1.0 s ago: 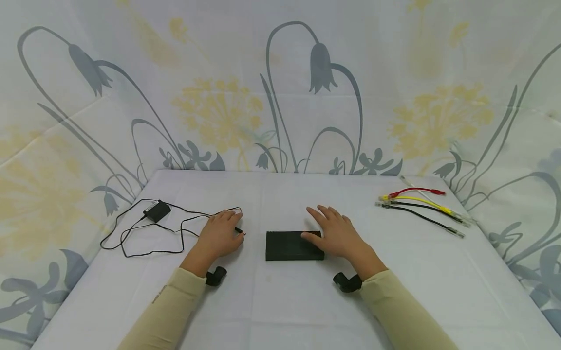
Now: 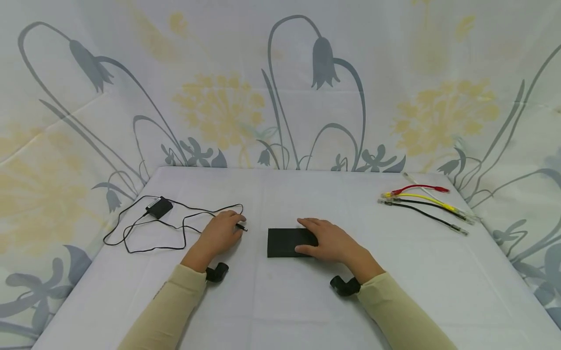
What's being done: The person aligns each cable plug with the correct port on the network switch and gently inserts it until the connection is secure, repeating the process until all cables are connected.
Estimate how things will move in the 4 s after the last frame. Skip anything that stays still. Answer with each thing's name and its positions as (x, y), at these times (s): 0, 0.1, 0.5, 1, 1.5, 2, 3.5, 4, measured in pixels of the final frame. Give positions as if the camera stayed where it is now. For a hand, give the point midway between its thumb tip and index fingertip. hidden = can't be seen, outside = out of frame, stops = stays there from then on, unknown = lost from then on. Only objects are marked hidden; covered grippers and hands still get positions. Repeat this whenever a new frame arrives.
left hand: (246, 225) (246, 226) (245, 229) (251, 229) (257, 231) (261, 234) (266, 238) (267, 238)

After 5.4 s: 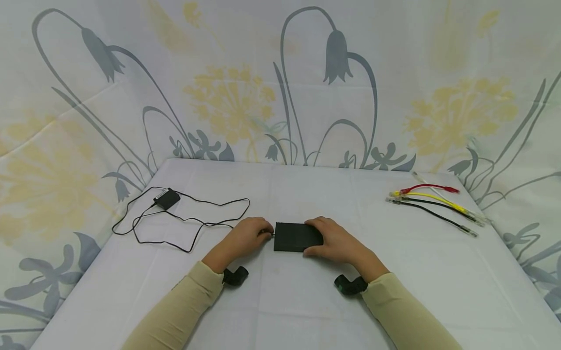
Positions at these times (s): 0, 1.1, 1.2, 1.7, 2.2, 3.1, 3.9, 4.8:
black network switch: (299, 237) (299, 237) (300, 237) (299, 237) (299, 238) (296, 237) (294, 239) (284, 235)

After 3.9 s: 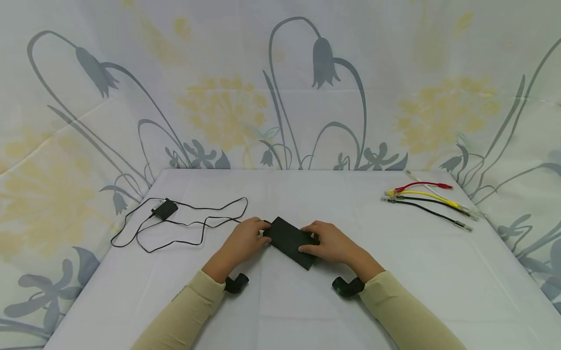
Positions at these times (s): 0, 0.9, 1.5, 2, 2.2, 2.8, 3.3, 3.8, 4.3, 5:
black network switch: (291, 242) (281, 238) (278, 231) (270, 227) stops
left hand: (274, 233) (278, 231) (287, 240) (283, 235) stops
right hand: (301, 239) (294, 239) (290, 234) (282, 230) (283, 232) (288, 228) (307, 216) (329, 206) (341, 203) (361, 198)

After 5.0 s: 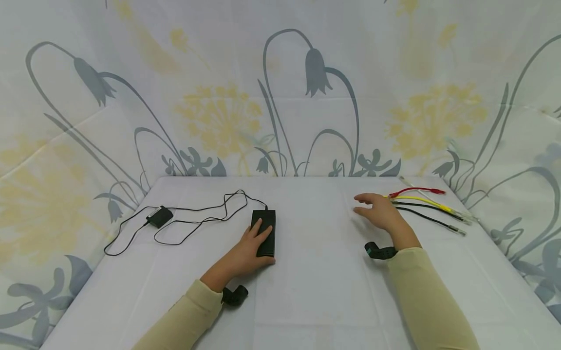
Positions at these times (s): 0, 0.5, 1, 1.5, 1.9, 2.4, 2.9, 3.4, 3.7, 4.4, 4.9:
short black ethernet cable: (424, 216) (424, 216) (424, 216) (423, 216) (424, 217) (423, 220) (416, 220) (405, 221) (399, 220) (388, 222) (381, 225)
right hand: (355, 203) (367, 203) (376, 202) (381, 205) (383, 206) (383, 212) (375, 213) (367, 212) (361, 211) (351, 211) (346, 213)

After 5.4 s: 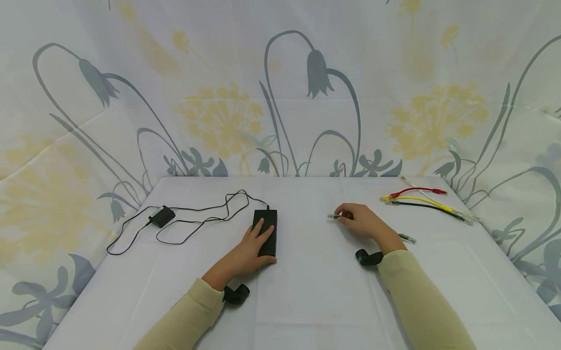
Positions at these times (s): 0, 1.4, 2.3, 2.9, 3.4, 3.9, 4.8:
short black ethernet cable: (373, 227) (348, 231) (336, 235) (330, 238) (325, 242) (322, 244) (321, 244)
right hand: (339, 217) (314, 229) (302, 236) (296, 242) (292, 246) (291, 249) (289, 250)

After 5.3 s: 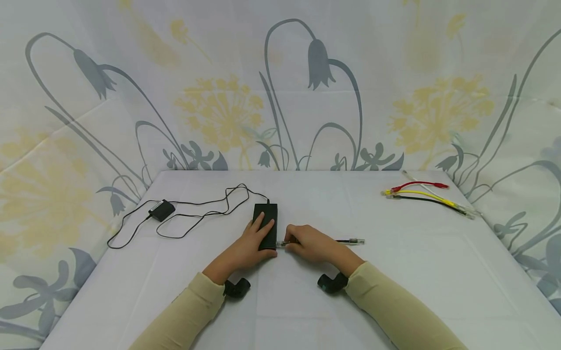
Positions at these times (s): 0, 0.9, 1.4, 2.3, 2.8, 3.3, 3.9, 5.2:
right hand: (288, 244) (286, 245) (285, 244) (286, 245) (286, 244) (293, 237) (305, 220) (339, 195)

